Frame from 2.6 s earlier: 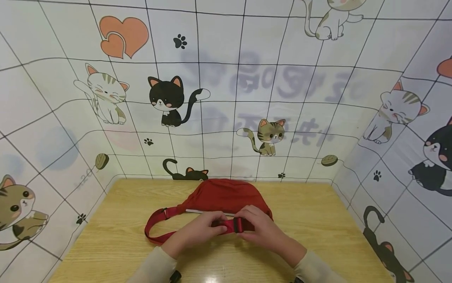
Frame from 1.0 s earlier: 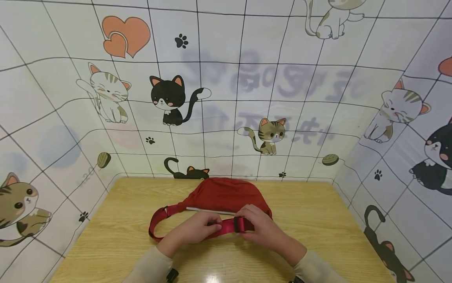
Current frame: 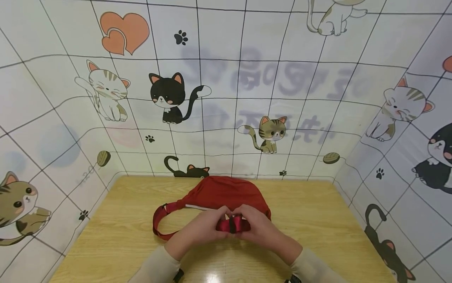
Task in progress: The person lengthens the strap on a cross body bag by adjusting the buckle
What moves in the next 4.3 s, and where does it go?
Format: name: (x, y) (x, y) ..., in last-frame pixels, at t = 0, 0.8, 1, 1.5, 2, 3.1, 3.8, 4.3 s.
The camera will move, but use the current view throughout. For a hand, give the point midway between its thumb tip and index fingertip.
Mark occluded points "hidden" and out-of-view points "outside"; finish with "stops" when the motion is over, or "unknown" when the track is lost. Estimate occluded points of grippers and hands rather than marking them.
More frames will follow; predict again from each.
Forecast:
right hand: (234, 226) (235, 224) (235, 225) (240, 224) (236, 224) (240, 225) (237, 226) (245, 221)

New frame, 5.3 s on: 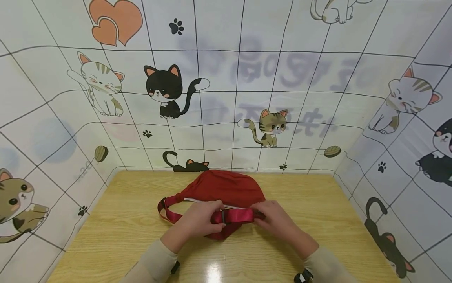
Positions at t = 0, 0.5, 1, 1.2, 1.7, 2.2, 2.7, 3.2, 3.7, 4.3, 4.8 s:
right hand: (255, 216) (259, 216) (251, 216) (243, 217) (249, 216) (259, 215) (237, 216) (244, 217) (255, 214) (227, 217) (231, 219)

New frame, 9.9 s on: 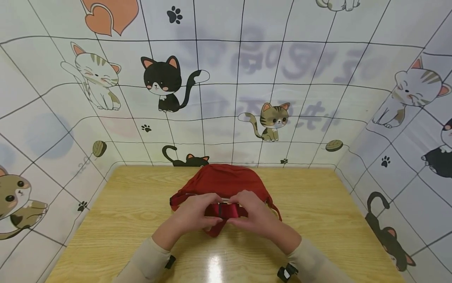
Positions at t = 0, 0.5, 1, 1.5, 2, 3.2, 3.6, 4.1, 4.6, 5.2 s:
left hand: (224, 213) (225, 214) (222, 212) (223, 215) (221, 213) (216, 212) (215, 212) stops
right hand: (229, 213) (228, 214) (236, 213) (225, 214) (234, 213) (245, 213) (253, 205) (255, 208) (264, 211) (235, 210)

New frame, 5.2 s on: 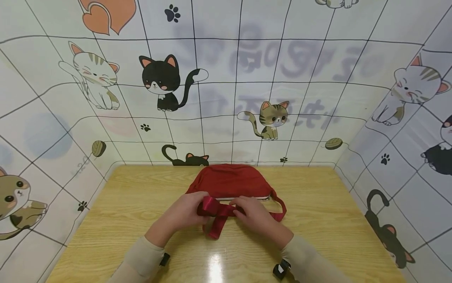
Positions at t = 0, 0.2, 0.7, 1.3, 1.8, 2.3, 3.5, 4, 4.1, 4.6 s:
right hand: (235, 209) (238, 208) (254, 207) (229, 208) (234, 206) (244, 206) (241, 208) (247, 208) (244, 208) (219, 210)

